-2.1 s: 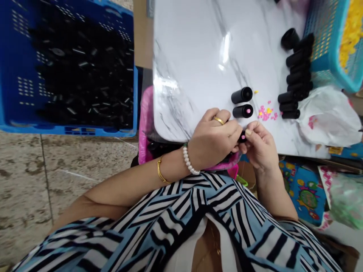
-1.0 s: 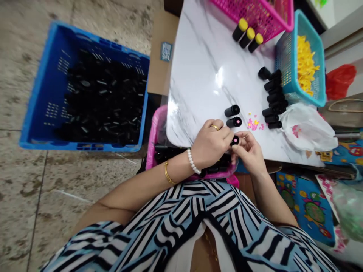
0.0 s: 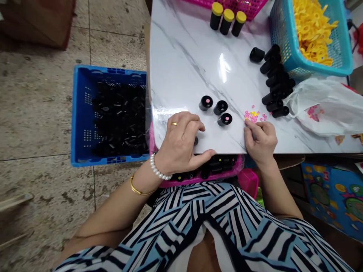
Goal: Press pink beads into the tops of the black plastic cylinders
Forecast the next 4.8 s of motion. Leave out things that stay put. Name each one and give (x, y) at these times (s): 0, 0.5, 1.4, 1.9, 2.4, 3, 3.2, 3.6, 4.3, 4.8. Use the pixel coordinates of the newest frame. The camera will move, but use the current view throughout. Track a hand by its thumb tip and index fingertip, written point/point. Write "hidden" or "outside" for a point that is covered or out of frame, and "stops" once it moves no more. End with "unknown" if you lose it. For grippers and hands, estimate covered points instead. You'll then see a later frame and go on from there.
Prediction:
black plastic cylinder: (195, 141) (211, 145) (221, 140) (222, 143) (224, 143) (205, 120) stops
black plastic cylinder: hidden hidden hidden hidden hidden hidden (198, 135) (217, 139) stops
left hand: (212, 148)/(205, 133) (221, 153)/(208, 140) (218, 143)/(223, 132) (222, 144)/(222, 138) (221, 143)/(220, 139) (205, 126)/(203, 114) (205, 132)/(202, 123) (216, 145)/(221, 129) (219, 143)/(215, 135) (216, 142)/(213, 136)
right hand: (248, 130)/(247, 121) (244, 134)/(245, 135) (227, 144)/(227, 138) (225, 144)/(226, 141) (224, 140)/(231, 140) (247, 130)/(250, 134) (260, 129)/(261, 126) (252, 135)/(253, 128) (221, 143)/(219, 142) (217, 138)/(222, 140)

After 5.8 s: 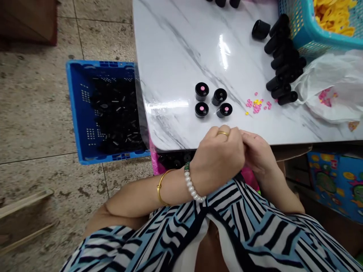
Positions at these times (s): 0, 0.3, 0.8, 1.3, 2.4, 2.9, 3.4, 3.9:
black plastic cylinder: (230, 138) (232, 135) (215, 135) (218, 135) stops
small yellow bead: hidden hidden hidden hidden (222, 133) (223, 135) (230, 134) (238, 133)
left hand: (240, 142)/(236, 137) (231, 138)/(233, 129) (214, 140)/(218, 124) (218, 140)/(216, 130) stops
right hand: (238, 133)/(237, 140) (239, 128)/(236, 126) (259, 114)/(258, 104) (231, 149)/(230, 136) (219, 130)/(228, 135) (224, 131)/(227, 131) (228, 130)/(226, 133) (236, 136)/(235, 128)

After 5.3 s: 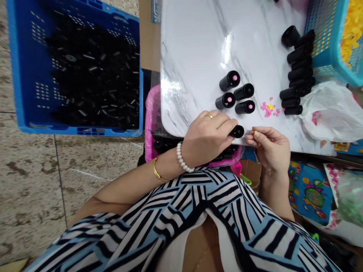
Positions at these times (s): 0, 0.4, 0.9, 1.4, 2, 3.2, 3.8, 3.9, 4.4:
black plastic cylinder: (244, 92) (244, 92) (244, 92) (244, 92) (244, 92) (249, 140) (243, 134) stops
black plastic cylinder: (237, 131) (237, 132) (237, 132) (237, 135) (223, 113) (217, 107) stops
small yellow bead: (255, 132) hidden hidden hidden (225, 114) (218, 106) stops
left hand: (233, 133)/(234, 125) (233, 133)/(234, 125) (235, 134)/(234, 125) (235, 132)/(234, 127) (219, 121)/(223, 110) (249, 142)/(245, 134) (246, 138)/(241, 127) stops
right hand: (254, 133)/(255, 128) (240, 135)/(241, 130) (238, 135)/(241, 129) (237, 128)/(244, 127) (271, 124)/(269, 122) (258, 131)/(265, 120) (245, 147)/(245, 142) (253, 142)/(251, 139) (251, 136)/(251, 134)

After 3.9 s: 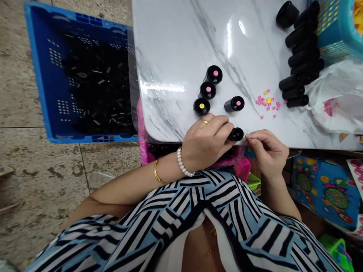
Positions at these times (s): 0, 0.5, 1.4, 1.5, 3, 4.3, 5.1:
black plastic cylinder: (236, 134) (235, 135) (237, 135) (235, 135) (173, 118) (183, 22) (193, 21)
left hand: (236, 138)/(231, 128) (235, 138)/(230, 129) (232, 136)/(227, 134) (233, 137)/(227, 134) (192, 128)/(178, 100) (191, 36)/(191, 13) (287, 20)/outside
right hand: (247, 142)/(244, 139) (242, 136)/(242, 133) (234, 130)/(242, 128) (233, 130)/(241, 129) (223, 127)/(247, 87) (282, 23)/outside (309, 101)/(327, 90)

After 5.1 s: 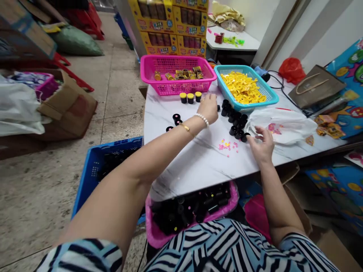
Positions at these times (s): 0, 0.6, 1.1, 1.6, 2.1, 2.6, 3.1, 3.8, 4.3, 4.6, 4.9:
wide black plastic cylinder: (218, 108) (220, 119) (192, 172) (190, 174) (189, 175) (177, 178) stops
slim black plastic cylinder: (245, 138) (238, 131) (248, 132) (257, 139) (207, 165) (210, 166) (210, 166) (210, 166) (213, 165) stops
slim black plastic cylinder: hidden hidden hidden (248, 132) (201, 169) (202, 170) (202, 170) (202, 170) hidden hidden hidden
left hand: (213, 112)/(215, 100) (222, 123)/(218, 119) (197, 174)/(191, 168) (194, 175)/(189, 170) (200, 176)/(192, 155) (206, 176)/(197, 158) (204, 175)/(194, 157) (200, 174)/(190, 159) (211, 167)/(211, 162) stops
right hand: (249, 136)/(254, 127) (235, 133)/(238, 127) (241, 133)/(247, 126) (244, 139)/(249, 129) (193, 177)/(192, 157) (239, 153)/(241, 151) (237, 151)/(237, 150) (217, 157)/(220, 157) (213, 164)/(215, 162) (211, 163)/(215, 161) (209, 162)/(214, 161)

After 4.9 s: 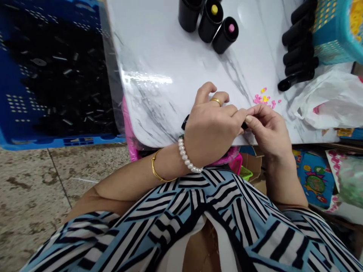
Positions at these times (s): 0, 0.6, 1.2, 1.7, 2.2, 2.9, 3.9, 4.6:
slim black plastic cylinder: hidden hidden hidden hidden (228, 127) (229, 135) (227, 132) (228, 132)
left hand: (243, 127)/(240, 120) (243, 124)/(247, 110) (241, 123)/(238, 119) (239, 125)/(236, 123) (226, 131)/(223, 125) (226, 133)/(217, 133) (225, 136)/(220, 127) (226, 135)/(219, 129)
right hand: (243, 120)/(245, 120) (243, 123)/(244, 118) (245, 122)/(241, 117) (248, 124)/(240, 119) (263, 118)/(260, 116) (235, 136)/(236, 135) (232, 132)/(236, 133) (227, 131)/(230, 123)

